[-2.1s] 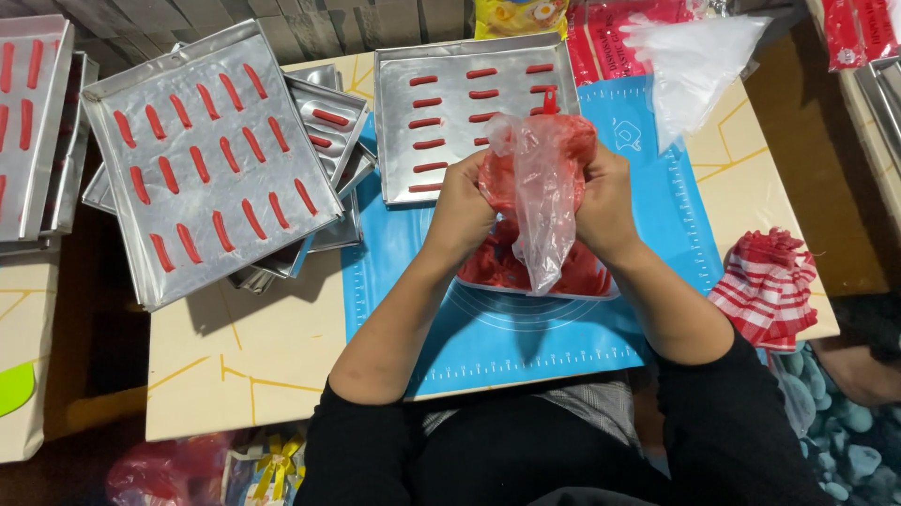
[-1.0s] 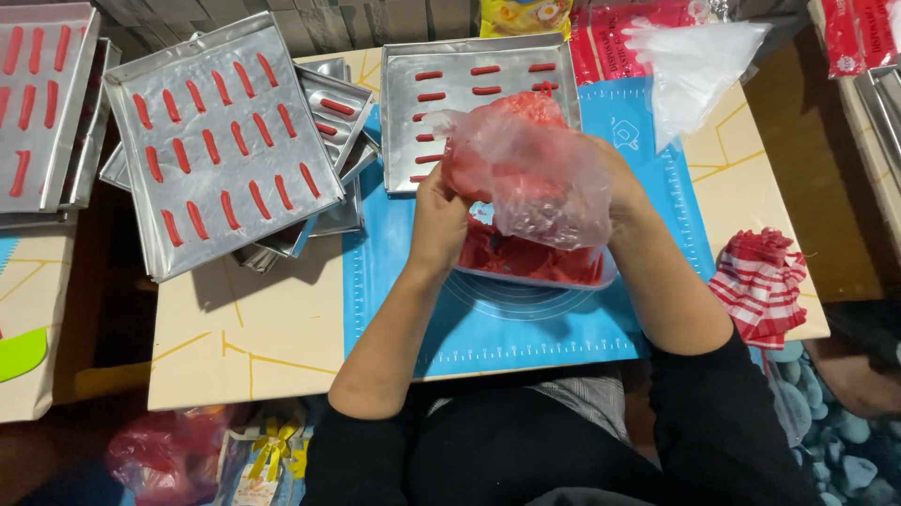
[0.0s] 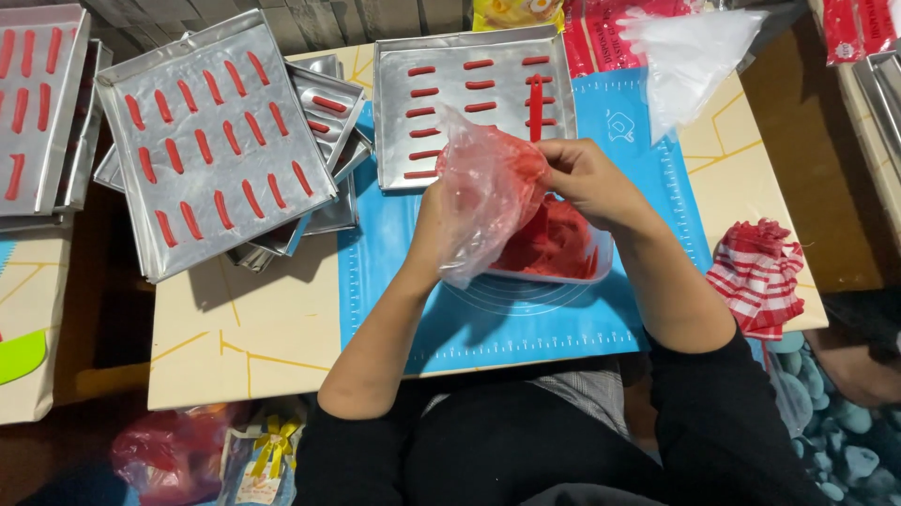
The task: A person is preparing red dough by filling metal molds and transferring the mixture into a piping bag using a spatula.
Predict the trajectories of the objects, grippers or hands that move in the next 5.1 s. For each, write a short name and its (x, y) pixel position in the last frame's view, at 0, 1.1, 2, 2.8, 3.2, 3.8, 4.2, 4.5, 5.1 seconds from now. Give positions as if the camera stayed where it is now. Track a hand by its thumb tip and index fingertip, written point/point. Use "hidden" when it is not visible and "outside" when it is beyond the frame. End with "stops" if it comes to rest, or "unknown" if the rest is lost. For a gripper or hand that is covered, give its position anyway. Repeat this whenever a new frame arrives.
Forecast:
clear piping bag with red dough: (487, 188) (508, 195) (443, 162) (509, 196) (517, 229) (517, 220) (517, 231) (529, 249) (480, 194)
left hand: (512, 209)/(502, 183) (476, 206)/(490, 190) (445, 188)/(436, 165) (465, 197)/(466, 177) (472, 183)/(483, 186) (485, 216)/(491, 204) (465, 198)/(479, 197) (485, 214)/(496, 215) (412, 174)/(452, 172)
right hand: (521, 166)/(510, 164) (547, 208)/(544, 186) (553, 197)/(543, 200) (563, 198)/(547, 186) (570, 183)/(538, 186) (558, 188)/(547, 173) (560, 198)/(545, 192) (560, 187)/(554, 191) (638, 204)/(647, 191)

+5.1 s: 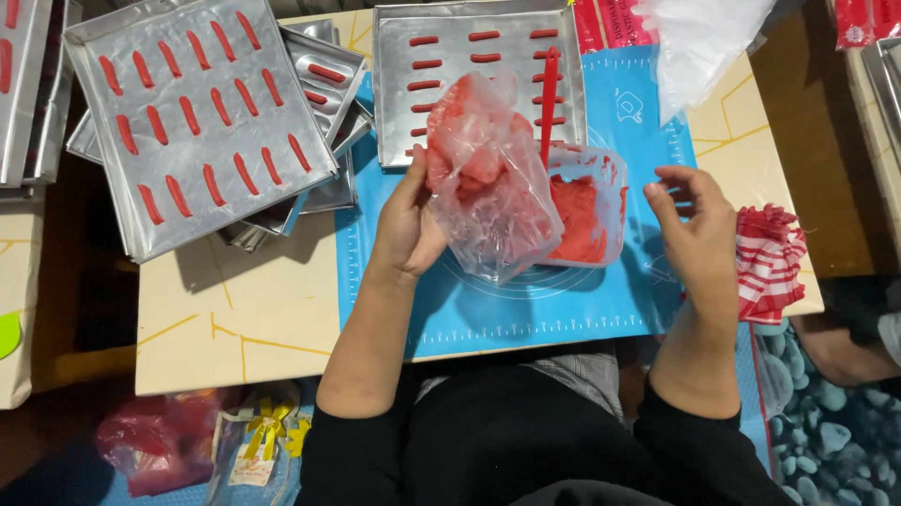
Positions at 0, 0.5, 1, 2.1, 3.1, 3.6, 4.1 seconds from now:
clear piping bag with red dough: (486, 171) (453, 157) (439, 157) (449, 165) (483, 218) (467, 224) (464, 227)
clear plastic tub of red dough: (574, 208) (564, 206) (566, 186) stops
red spatula: (548, 119) (548, 119) (548, 119) (704, 184) (646, 233) stops
left hand: (414, 148)/(456, 147) (383, 144)/(424, 132) (382, 150)/(408, 128) (396, 158)/(419, 134) (412, 162)/(442, 200) (416, 183)/(436, 177) (408, 194)/(428, 182)
right hand: (647, 186)/(656, 173) (619, 241)/(627, 261) (602, 125)/(622, 108) (707, 189)/(704, 185) (522, 200)/(504, 193) (498, 194)/(479, 178) (498, 202)/(479, 179)

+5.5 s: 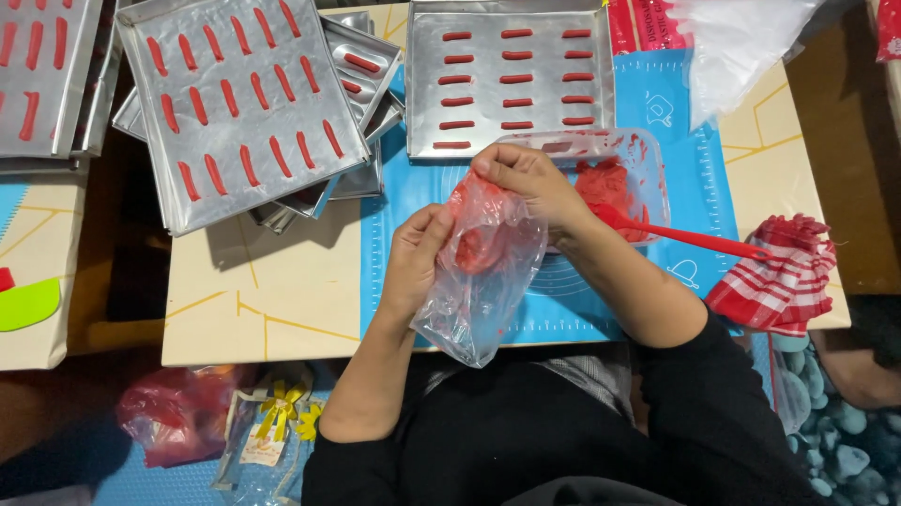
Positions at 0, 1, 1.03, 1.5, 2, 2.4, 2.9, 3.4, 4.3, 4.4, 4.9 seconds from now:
clear piping bag with red dough: (481, 253) (474, 209) (474, 210) (454, 194) (443, 210) (442, 232) (451, 234) (462, 227) (453, 234) stops
red spatula: (673, 235) (673, 235) (673, 235) (673, 235) (654, 232) (615, 203) (602, 197) (610, 195) (648, 213) (639, 213) (582, 232)
left hand: (444, 211)/(452, 221) (423, 216)/(445, 215) (421, 217)/(446, 212) (410, 164)/(441, 166) (463, 193)/(450, 157) (428, 182)/(440, 183) (449, 194)/(446, 183) (453, 191)/(444, 165) (504, 233)/(493, 193) stops
right hand: (481, 161)/(479, 176) (487, 191)/(484, 187) (488, 189)/(478, 177) (516, 177)/(500, 145) (691, 259)/(686, 227) (658, 223)/(639, 208) (636, 209)/(624, 210) (647, 209)/(632, 201) (684, 208)/(672, 208) (661, 214)/(648, 211) (611, 236)/(590, 229)

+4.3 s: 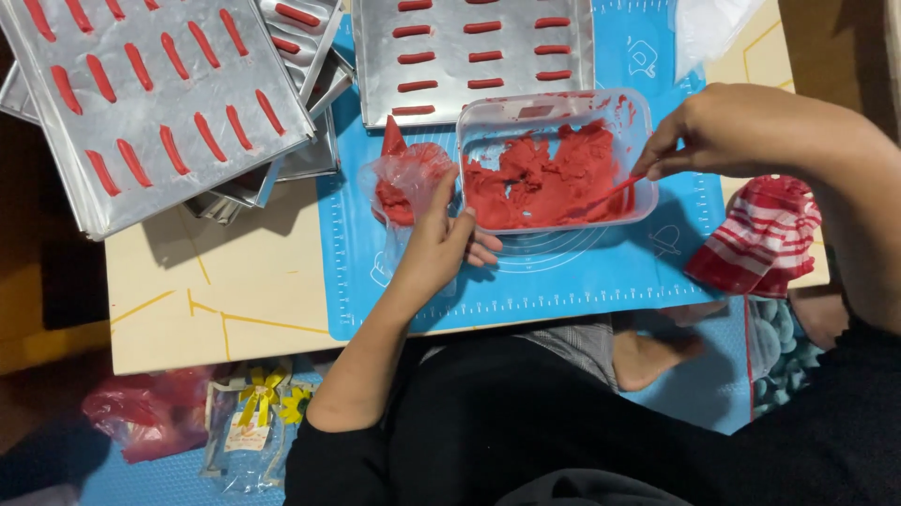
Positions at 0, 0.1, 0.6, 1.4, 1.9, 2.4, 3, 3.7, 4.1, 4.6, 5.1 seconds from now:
red spatula: (626, 184) (618, 184) (555, 208) (582, 155) (543, 127) (535, 166) (590, 148) (552, 158) (578, 149) (539, 112) (540, 164)
left hand: (471, 211)/(458, 164) (471, 210)/(460, 165) (470, 211)/(465, 168) (457, 117)/(462, 99) (465, 109)/(472, 99) (464, 108)/(471, 99) (464, 109)/(473, 98) (467, 109)/(475, 99) (464, 107)/(472, 98) (466, 109)/(473, 99) (461, 108)/(465, 94)
right hand: (666, 174)/(653, 173) (641, 182)/(628, 178) (588, 208)/(565, 201) (621, 165)/(605, 149) (583, 129)/(564, 119) (577, 162)/(561, 157) (627, 155)/(616, 143) (592, 159)/(575, 147) (615, 148)/(600, 139) (567, 113)/(558, 102) (561, 161)/(559, 157)

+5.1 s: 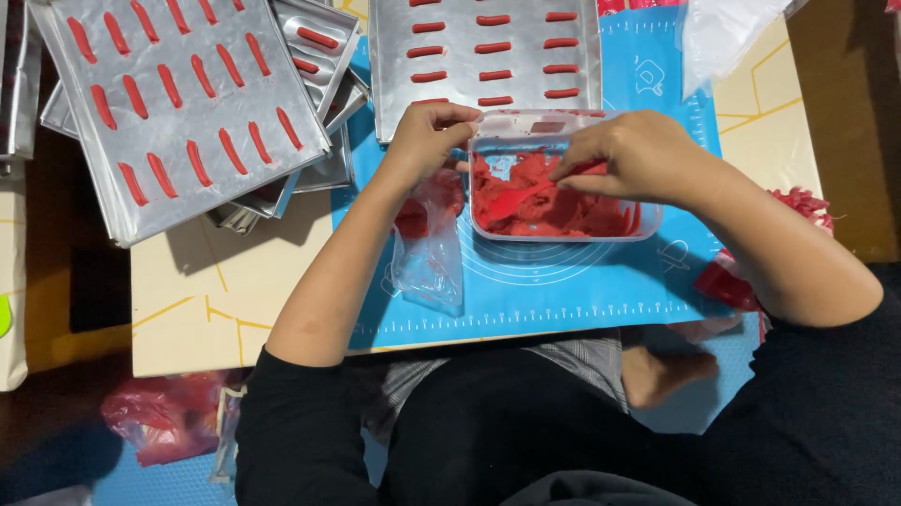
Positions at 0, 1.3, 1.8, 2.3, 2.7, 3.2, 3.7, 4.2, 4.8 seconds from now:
red spatula: (549, 184) (562, 188) (610, 151) (552, 163) (583, 188) (545, 219) (546, 175) (575, 213) (539, 164)
right hand: (570, 181)/(568, 176) (586, 183)/(579, 176) (653, 179)/(632, 155) (599, 183)/(575, 172) (628, 205)/(609, 185) (578, 230)/(568, 222) (575, 191)/(568, 180) (607, 223)/(602, 217) (562, 180)/(564, 176)

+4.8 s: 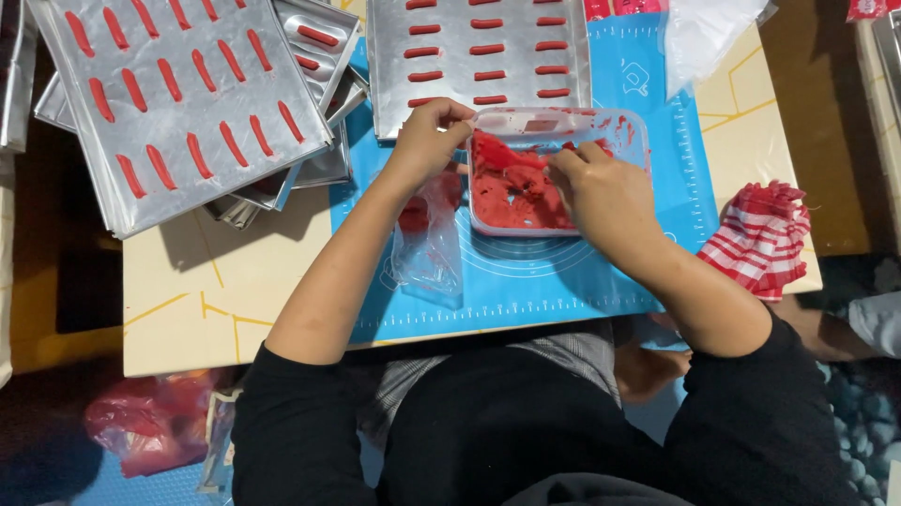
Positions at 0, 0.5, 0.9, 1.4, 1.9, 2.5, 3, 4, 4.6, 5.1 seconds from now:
red spatula: (535, 162) (640, 183) (639, 150) (571, 183) (605, 178) (553, 167) (634, 159) (576, 187) (616, 168) (598, 190)
left hand: (467, 128)/(473, 117) (474, 128)/(478, 119) (476, 128)/(484, 113) (470, 126)/(481, 111) (472, 128)/(481, 111) (506, 244)/(483, 117) (509, 245)/(491, 109) (498, 245)/(494, 109) (508, 227)/(500, 103) (489, 137)/(492, 129)
right hand: (557, 178)/(559, 173) (671, 200)/(668, 189) (671, 180)/(660, 158) (601, 180)/(588, 186) (642, 189)/(626, 169) (597, 189)/(578, 165) (702, 166)/(677, 150) (604, 185)/(602, 174) (649, 174)/(656, 170) (650, 207)/(624, 184)

